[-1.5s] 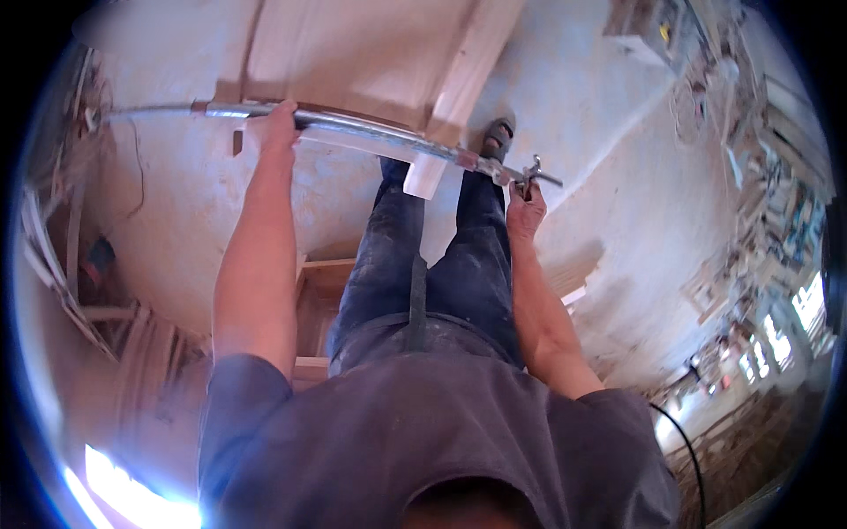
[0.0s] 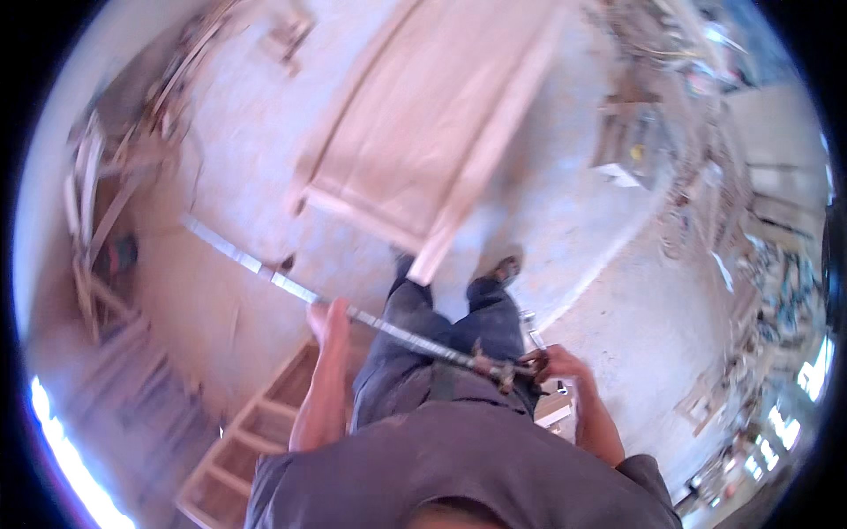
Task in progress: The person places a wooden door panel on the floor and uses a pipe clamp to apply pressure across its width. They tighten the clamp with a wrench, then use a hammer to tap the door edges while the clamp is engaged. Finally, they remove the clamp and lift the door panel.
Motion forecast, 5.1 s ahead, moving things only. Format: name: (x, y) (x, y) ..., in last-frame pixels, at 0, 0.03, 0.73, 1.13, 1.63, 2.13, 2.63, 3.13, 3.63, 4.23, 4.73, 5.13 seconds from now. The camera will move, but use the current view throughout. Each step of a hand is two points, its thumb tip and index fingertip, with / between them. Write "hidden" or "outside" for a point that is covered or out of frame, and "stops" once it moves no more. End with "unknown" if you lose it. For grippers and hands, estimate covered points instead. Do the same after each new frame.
long metal pipe clamp: (357, 316) (359, 324) (447, 217) (551, 95) outside outside outside outside stops
large wooden cabinet with framed panels: (423, 112) (423, 112) (423, 112) (423, 112) (423, 112) (423, 112) (423, 112) (423, 112) (423, 112) (423, 112) (442, 88) (452, 99)
left hand: (344, 301)/(338, 297) (344, 305)/(336, 300) (492, 243)/(468, 234) (591, 113)/(573, 106) outside (576, 43)/(555, 47) (595, 47)/(574, 51) (590, 57)/(567, 66) (584, 60)/(562, 74) (573, 43)/(573, 49) (558, 15)/(551, 14) (568, 24)/(562, 29)
right hand: (539, 382)/(524, 364) (538, 383)/(524, 364) (576, 386)/(568, 354) (616, 282)/(619, 274) (690, 83)/(688, 82) outside outside (691, 19)/(687, 11) outside outside outside outside

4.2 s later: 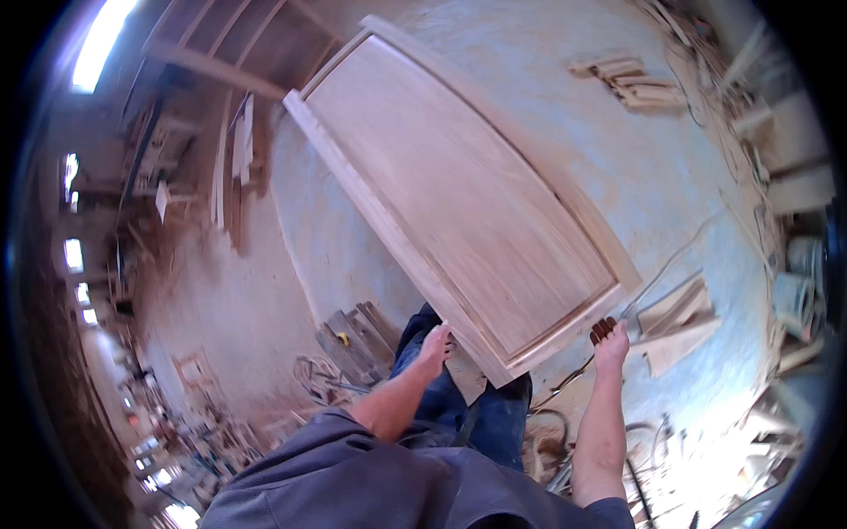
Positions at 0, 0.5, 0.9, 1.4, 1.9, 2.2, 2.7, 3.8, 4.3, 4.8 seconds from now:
large wooden cabinet with framed panels: (450, 205) (481, 199) (479, 196) (494, 176) (473, 196) (488, 220) (467, 241) (471, 202) stops
left hand: (447, 323)/(454, 329) (491, 333)/(507, 335) (472, 333)/(482, 334) (506, 313)/(500, 314) (508, 261)/(495, 270) (498, 262)/(461, 282) (482, 325)/(465, 327) (531, 414)/(517, 417) (405, 353)/(405, 358) (371, 339)/(378, 342)
right hand: (624, 322)/(608, 319) (662, 298)/(646, 291) (644, 291)/(630, 282) (678, 221)/(661, 215) (662, 273)/(647, 261) (633, 313)/(618, 304) (596, 337)/(577, 333) (674, 213)/(668, 208) (459, 284)/(446, 261) (438, 303)/(411, 279)

